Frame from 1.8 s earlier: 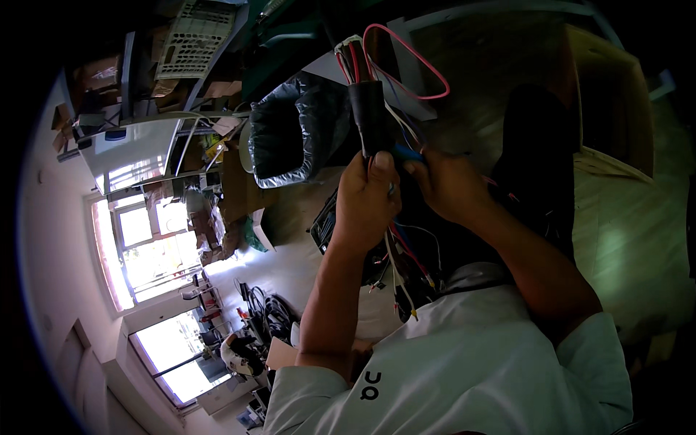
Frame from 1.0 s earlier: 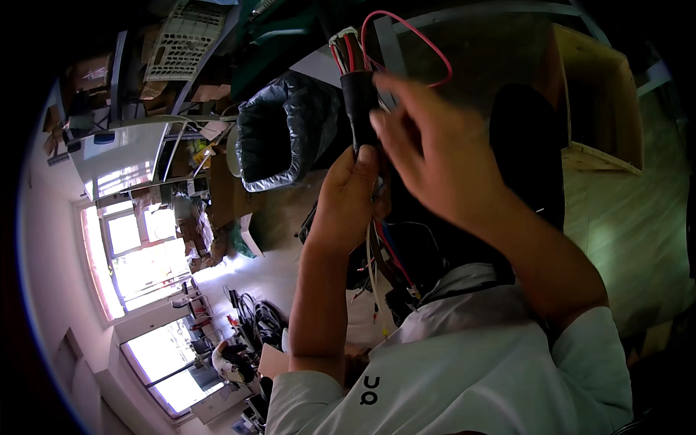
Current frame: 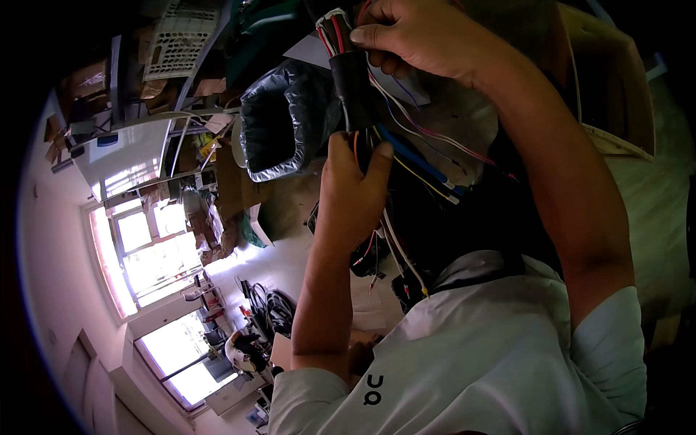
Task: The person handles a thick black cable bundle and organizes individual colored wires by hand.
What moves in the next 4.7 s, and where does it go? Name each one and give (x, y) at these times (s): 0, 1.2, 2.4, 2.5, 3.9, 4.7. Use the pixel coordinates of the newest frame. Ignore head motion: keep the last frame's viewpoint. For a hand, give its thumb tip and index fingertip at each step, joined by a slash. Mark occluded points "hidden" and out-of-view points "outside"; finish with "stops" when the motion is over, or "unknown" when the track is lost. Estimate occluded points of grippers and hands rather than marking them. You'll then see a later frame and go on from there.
left hand: (385, 143)/(365, 147) (388, 157)/(362, 150) (391, 155)/(363, 146) (391, 154)/(363, 146) (382, 136)/(366, 122) (388, 141)/(367, 126)
right hand: (355, 32)/(365, 53) (362, 40)/(378, 55) (360, 37)/(368, 47) (360, 37)/(369, 47) (360, 49)/(359, 58) (360, 44)/(359, 57)

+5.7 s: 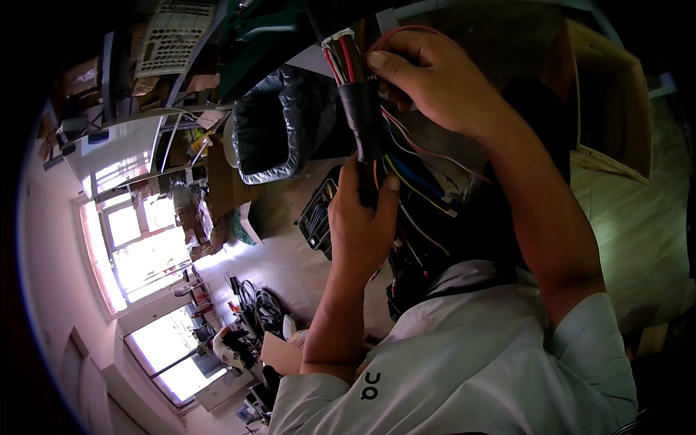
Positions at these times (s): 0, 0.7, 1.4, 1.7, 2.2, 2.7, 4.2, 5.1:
thick black cable bundle with colored wires: (362, 115) (364, 114) (363, 104) (363, 102) (368, 103) (378, 116) (404, 81) (454, 61)
left hand: (391, 179)/(367, 155) (391, 164)/(357, 138) (394, 113)/(377, 111) (367, 97)/(390, 103) (393, 109)/(402, 119) (347, 40)/(357, 61) outside outside
right hand: (368, 60)/(368, 73) (368, 63)/(373, 72) (366, 60)/(369, 69) (367, 65)/(367, 69) (370, 64)/(378, 73) (481, 9)/(483, 13) outside outside

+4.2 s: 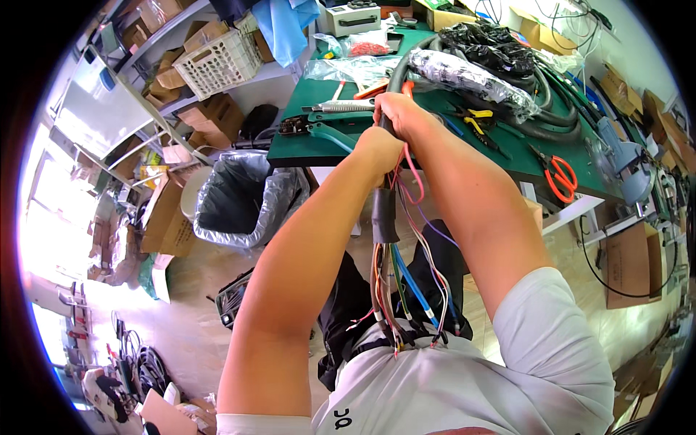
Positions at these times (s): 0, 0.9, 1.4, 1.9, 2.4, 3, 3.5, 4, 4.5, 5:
thick black cable bundle with colored wires: (384, 212) (417, 208) (387, 232) (394, 218) (373, 208) (364, 211) stops
left hand: (411, 149)/(400, 153) (418, 154)/(415, 156) (410, 164)/(404, 180) (409, 215)/(388, 214) (385, 212)/(383, 218) (375, 250)/(360, 247) (362, 263)/(359, 250) (352, 265)/(343, 259) (357, 273)/(348, 266) (352, 274)/(348, 273)
right hand: (375, 108)/(370, 112) (392, 118)/(389, 126) (443, 176)/(443, 176) (385, 274)/(376, 280) (386, 282)/(383, 284) (374, 287)/(380, 282) (379, 271)/(380, 260) (361, 294)/(366, 286) (351, 317)/(356, 311) (345, 335)/(350, 331)

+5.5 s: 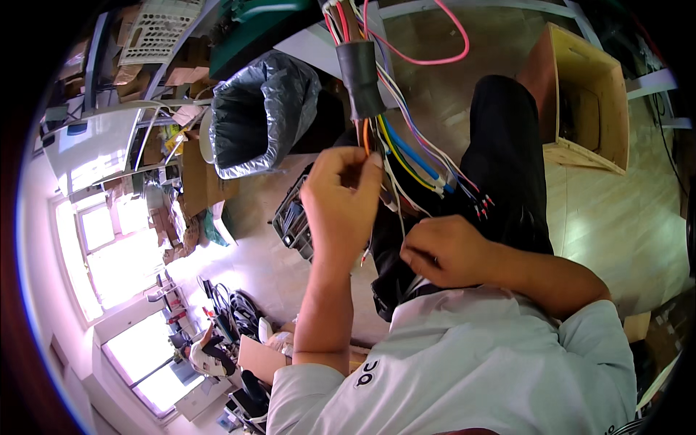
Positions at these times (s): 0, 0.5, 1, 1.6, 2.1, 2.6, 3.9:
left hand: (373, 157)/(366, 158) (316, 139)/(349, 144) (366, 186)/(370, 190) (373, 173)/(367, 186) (378, 123)/(362, 104) (374, 124)/(367, 102) (377, 124)/(368, 104)
right hand: (406, 257)/(414, 252) (445, 218)/(452, 221) (436, 227)/(445, 228) (415, 246)/(428, 243) (419, 114)/(413, 98) (358, 9)/(364, 26) (367, 35)/(373, 44)

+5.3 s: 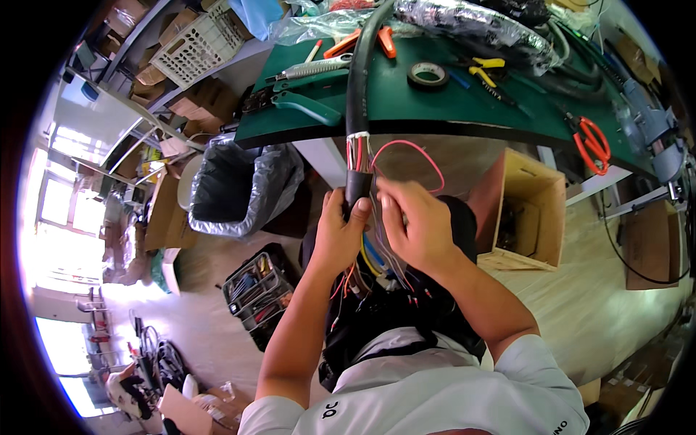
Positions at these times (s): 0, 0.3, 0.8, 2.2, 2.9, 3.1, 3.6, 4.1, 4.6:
blue and black screwdriver: (459, 79) (459, 79) (462, 76) hidden hidden hidden hidden hidden (402, 269)
left hand: (367, 197)/(356, 199) (368, 198)/(368, 203) (366, 196)/(369, 202) (337, 189)/(364, 197) (337, 190)/(366, 198) (339, 191)/(368, 200) (342, 192)/(371, 202) (341, 194)/(370, 200) (346, 193)/(374, 205)
right hand: (384, 201)/(382, 184) (476, 115)/(475, 103) (477, 82)/(482, 80) (363, 247)/(356, 243) (362, 226)/(353, 223) (365, 227)/(356, 224) (368, 227)/(358, 234) (369, 237)/(367, 244) (396, 271)/(397, 268)

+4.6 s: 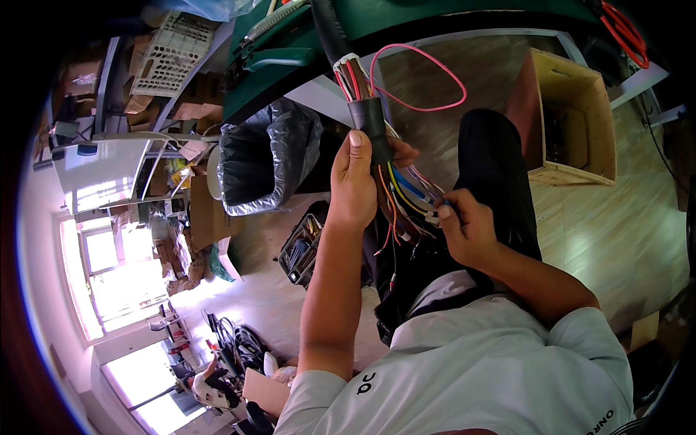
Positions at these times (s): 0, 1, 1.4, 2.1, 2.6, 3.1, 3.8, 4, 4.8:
blue and black screwdriver: (442, 203) (387, 64) (387, 66) (385, 64) (386, 63) (386, 70) (412, 25) (459, 45) (544, 140)
left hand: (350, 129)/(391, 135) (352, 129)/(386, 130) (352, 128)/(387, 133) (351, 127)/(385, 134) (352, 126)/(384, 135) (351, 124)/(386, 137) (387, 165)/(381, 136) (390, 165)/(382, 135) (401, 167)/(392, 144)
right hand: (437, 206)/(438, 201) (368, 80)/(378, 86) (368, 85)/(380, 89) (371, 86)/(377, 90) (372, 84)/(380, 89) (371, 88)/(379, 95) (391, 30)/(394, 45) (441, 5)/(441, 27) (542, 122)/(546, 130)

